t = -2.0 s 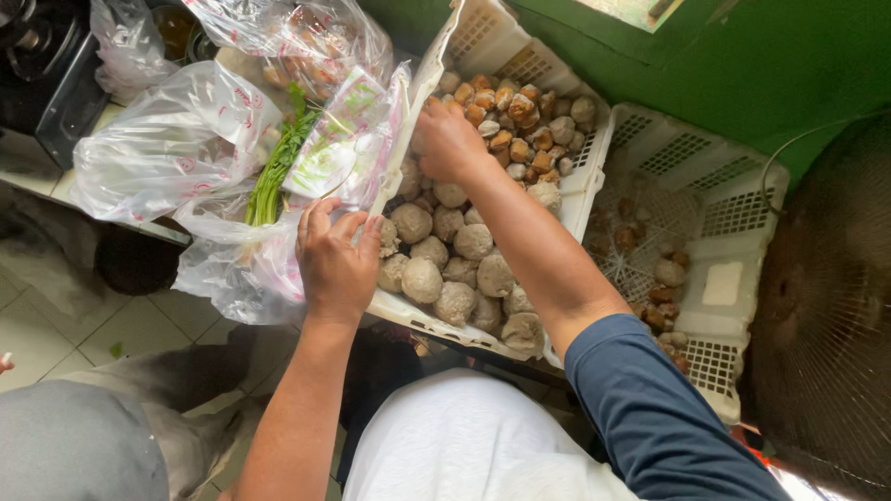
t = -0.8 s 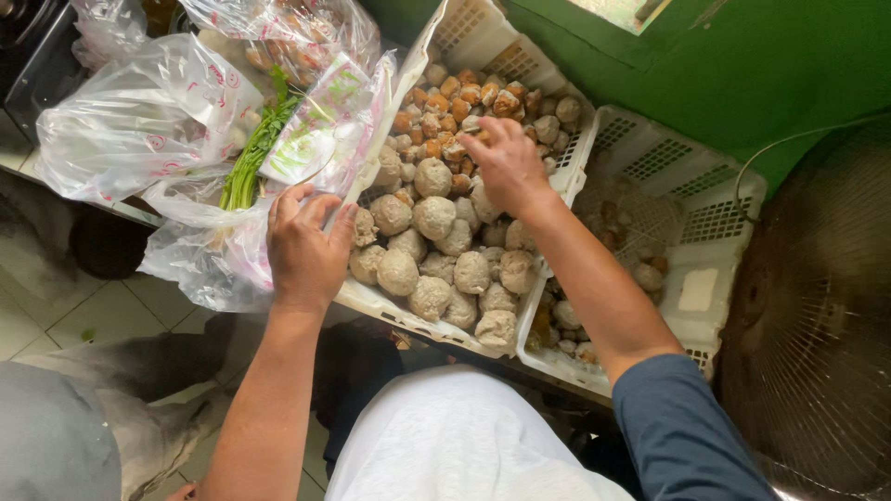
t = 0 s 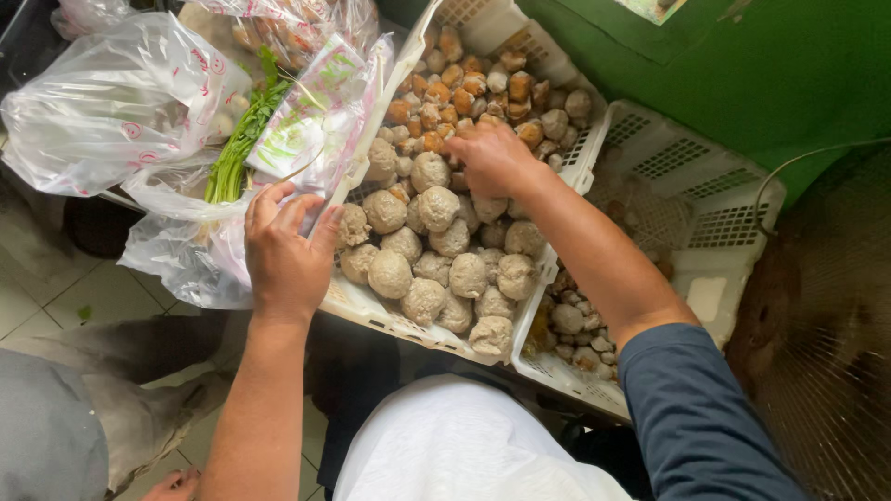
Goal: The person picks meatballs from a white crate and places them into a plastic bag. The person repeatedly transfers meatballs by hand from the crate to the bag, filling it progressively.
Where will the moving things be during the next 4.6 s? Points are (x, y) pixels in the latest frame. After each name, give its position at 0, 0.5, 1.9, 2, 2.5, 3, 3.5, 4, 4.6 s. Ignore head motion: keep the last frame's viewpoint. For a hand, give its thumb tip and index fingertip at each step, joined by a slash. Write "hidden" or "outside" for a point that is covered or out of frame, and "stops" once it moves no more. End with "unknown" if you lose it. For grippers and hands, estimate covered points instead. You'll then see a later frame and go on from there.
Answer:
left hand: (340, 211)/(317, 199) (331, 205)/(312, 196) (327, 206)/(316, 198) (326, 202)/(316, 198) (332, 204)/(317, 199) (331, 209)/(316, 194) (144, 170)/(148, 173) (316, 128)/(322, 114) (362, 96)/(359, 97)
right hand: (473, 171)/(445, 147) (453, 168)/(446, 145) (345, 271)/(331, 219) (350, 260)/(339, 239) (493, 212)/(472, 185) (525, 236)/(535, 203) (614, 360)/(631, 361) (605, 347)/(622, 346) (602, 350)/(621, 347)

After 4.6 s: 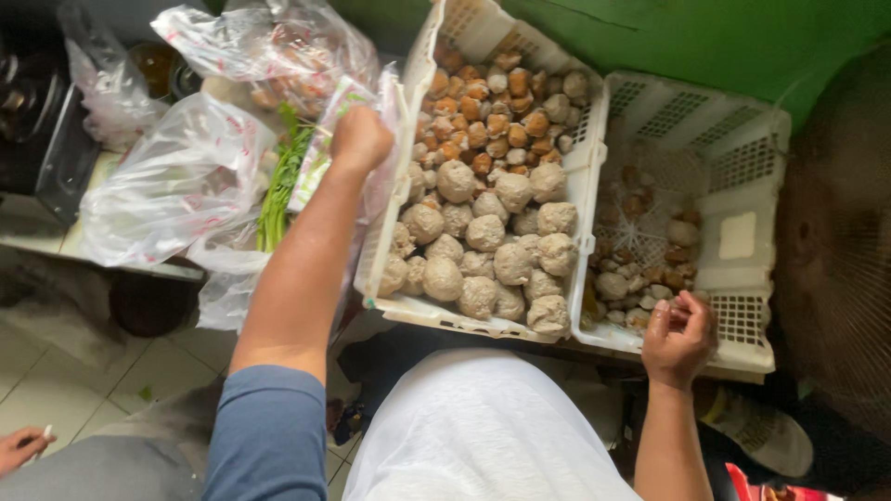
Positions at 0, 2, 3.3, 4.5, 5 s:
clear plastic bag with red print: hidden hidden (521, 278) (373, 369) (417, 360)
left hand: (378, 126)/(375, 127) (397, 59)/(397, 61) (465, 323)/(473, 323) (387, 421)/(379, 429) (376, 405)/(333, 386)
right hand: (661, 303)/(679, 295) (590, 274)/(609, 264) (598, 247)/(646, 216) (428, 421)/(419, 414) (480, 254)/(470, 265)

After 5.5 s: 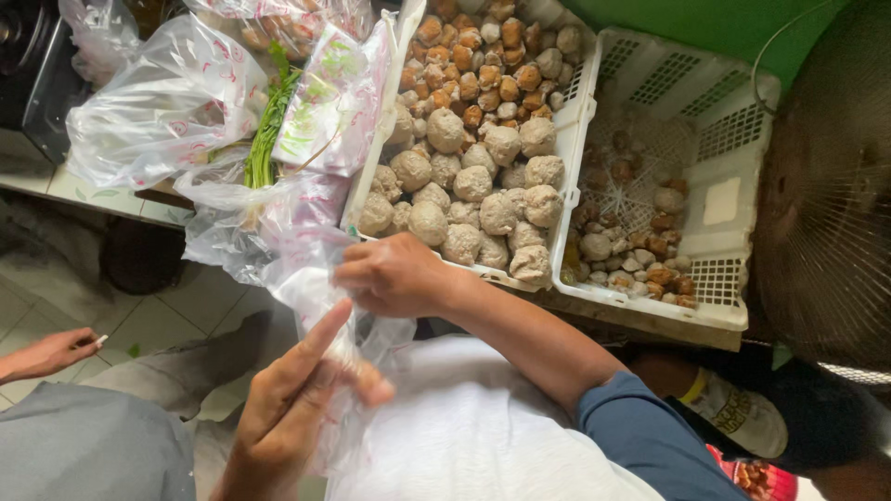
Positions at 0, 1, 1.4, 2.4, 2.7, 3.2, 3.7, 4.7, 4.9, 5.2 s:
clear plastic bag with red print: (337, 334) (259, 254) (204, 77) outside (329, 42) outside outside outside outside (406, 18)
handful of fried brown meatballs: hidden (526, 88) (530, 71) (396, 43) (348, 33) hidden hidden outside (349, 1) (414, 35)
left hand: (336, 366)/(351, 302) (401, 208)/(379, 191) (432, 52)/(411, 57) (275, 57)/outside (323, 121)/(276, 37) (342, 84)/(302, 0) (361, 71)/(295, 2) outside unknown
right hand: (352, 295)/(340, 286) (522, 96)/(527, 70) (525, 90)/(522, 82) outside (357, 1)/outside (495, 62)/(493, 44) (473, 98)/(475, 76) (411, 9)/outside (404, 18)/outside (511, 45)/outside

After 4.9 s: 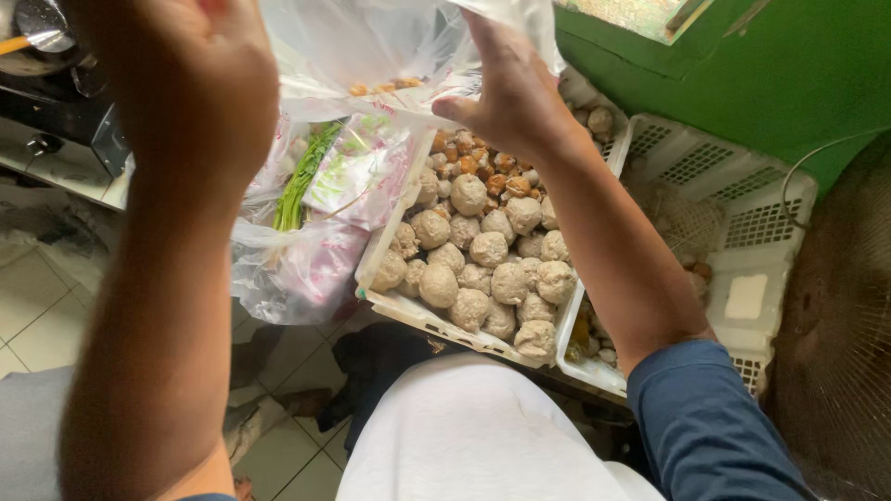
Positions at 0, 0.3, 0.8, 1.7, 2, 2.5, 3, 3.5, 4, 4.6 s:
clear plastic bag with red print: (397, 63) (429, 147) (499, 340) (502, 374) (473, 357) (464, 356) (468, 441) (534, 379) (512, 333) (484, 384)
handful of fried brown meatballs: (386, 86) (435, 162) hidden hidden hidden hidden hidden hidden hidden hidden
handful of fried brown meatballs: hidden hidden hidden hidden (556, 92) (592, 132) (569, 202) (514, 365) hidden hidden
handful of fried brown meatballs: hidden hidden hidden hidden hidden hidden hidden hidden (503, 118) (533, 322)
right hand: (436, 105)/outside (532, 167)/(586, 27) (603, 388)/(655, 273) (553, 131)/(558, 87) (558, 135)/(553, 101) (600, 128)/(600, 112) (471, 325)/(443, 344) (535, 231)/(521, 221) (512, 132)/(505, 128) (538, 292)/(506, 312)

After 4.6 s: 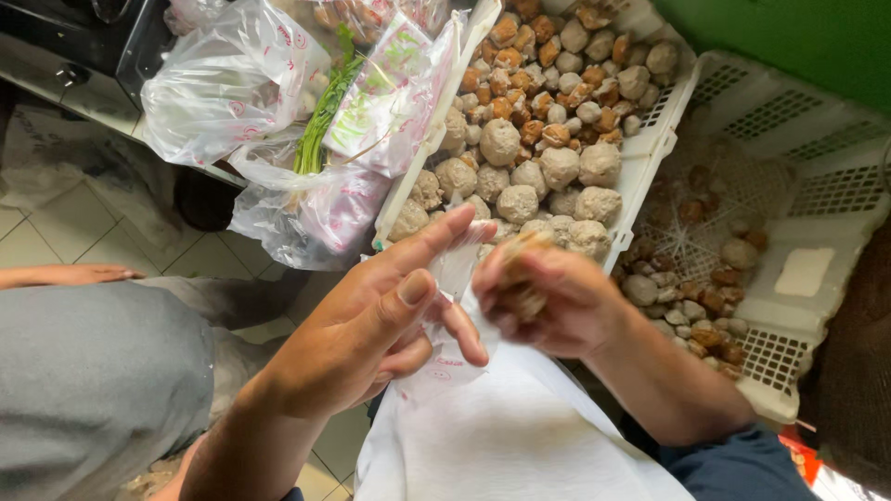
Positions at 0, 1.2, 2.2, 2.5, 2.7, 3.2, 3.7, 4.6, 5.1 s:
clear plastic bag with red print: (439, 341) (412, 321) (395, 340) (420, 353) (423, 324) (449, 314) (422, 332) (415, 324) (420, 312)
handful of fried brown meatballs: hidden hidden (515, 159) (400, 323) (398, 308) hidden hidden hidden hidden
left hand: (415, 277)/(465, 212) (322, 384)/(332, 322) (310, 375)/(348, 299) (325, 366)/(371, 288) (332, 357)/(366, 286) (354, 352)/(378, 285) (332, 354)/(376, 282) (313, 389)/(367, 309) (334, 378)/(378, 305)
right hand: (529, 249)/(492, 268) (505, 202)/(502, 203) (497, 157)/(483, 152) (397, 334)/(388, 320) (485, 166)/(481, 161) (516, 82)/(504, 63) (484, 99)/(465, 79) (561, 45)/(569, 15) (539, 35)/(537, 22)

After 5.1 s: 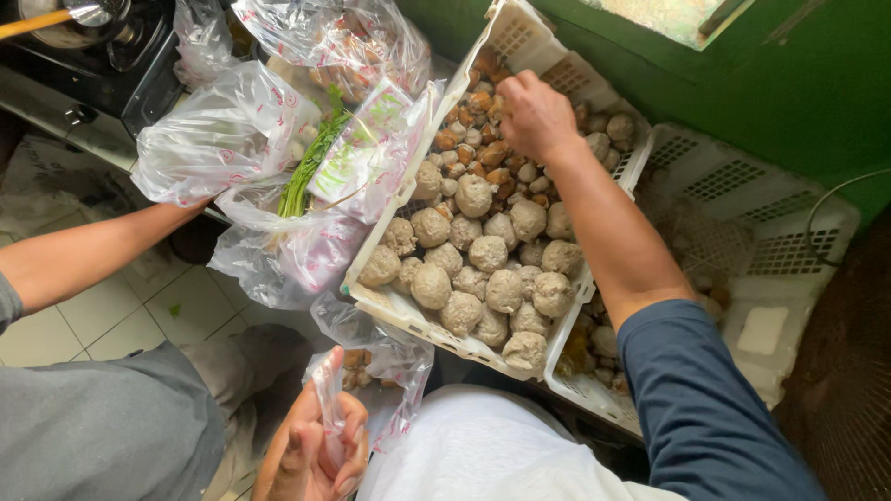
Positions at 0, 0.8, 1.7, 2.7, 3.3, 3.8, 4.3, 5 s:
clear plastic bag with red print: (379, 365) (323, 407) (367, 355) (369, 367) (374, 356) (353, 357) (348, 359) (370, 372)
handful of fried brown meatballs: (501, 109) (352, 363) (351, 348) hidden hidden hidden hidden hidden
handful of fried brown meatballs: hidden hidden (494, 154) (352, 357) hidden hidden hidden hidden
handful of fried brown meatballs: hidden hidden hidden hidden (492, 154) (492, 107) (497, 141) (362, 363)
left hand: (282, 429)/(340, 355) (248, 424)/(332, 345) (274, 409)/(337, 340) (263, 403)/(340, 333) (261, 416)/(330, 345) (247, 426)/(316, 352) (244, 430)/(322, 352) (235, 441)/(328, 352)
right hand: (512, 114)/(511, 103) (365, 365)/(344, 353) (504, 159)/(492, 144) (458, 237)/(454, 229) (506, 157)/(501, 145) (486, 114)/(491, 102) (500, 134)/(483, 126) (467, 302)/(455, 291)

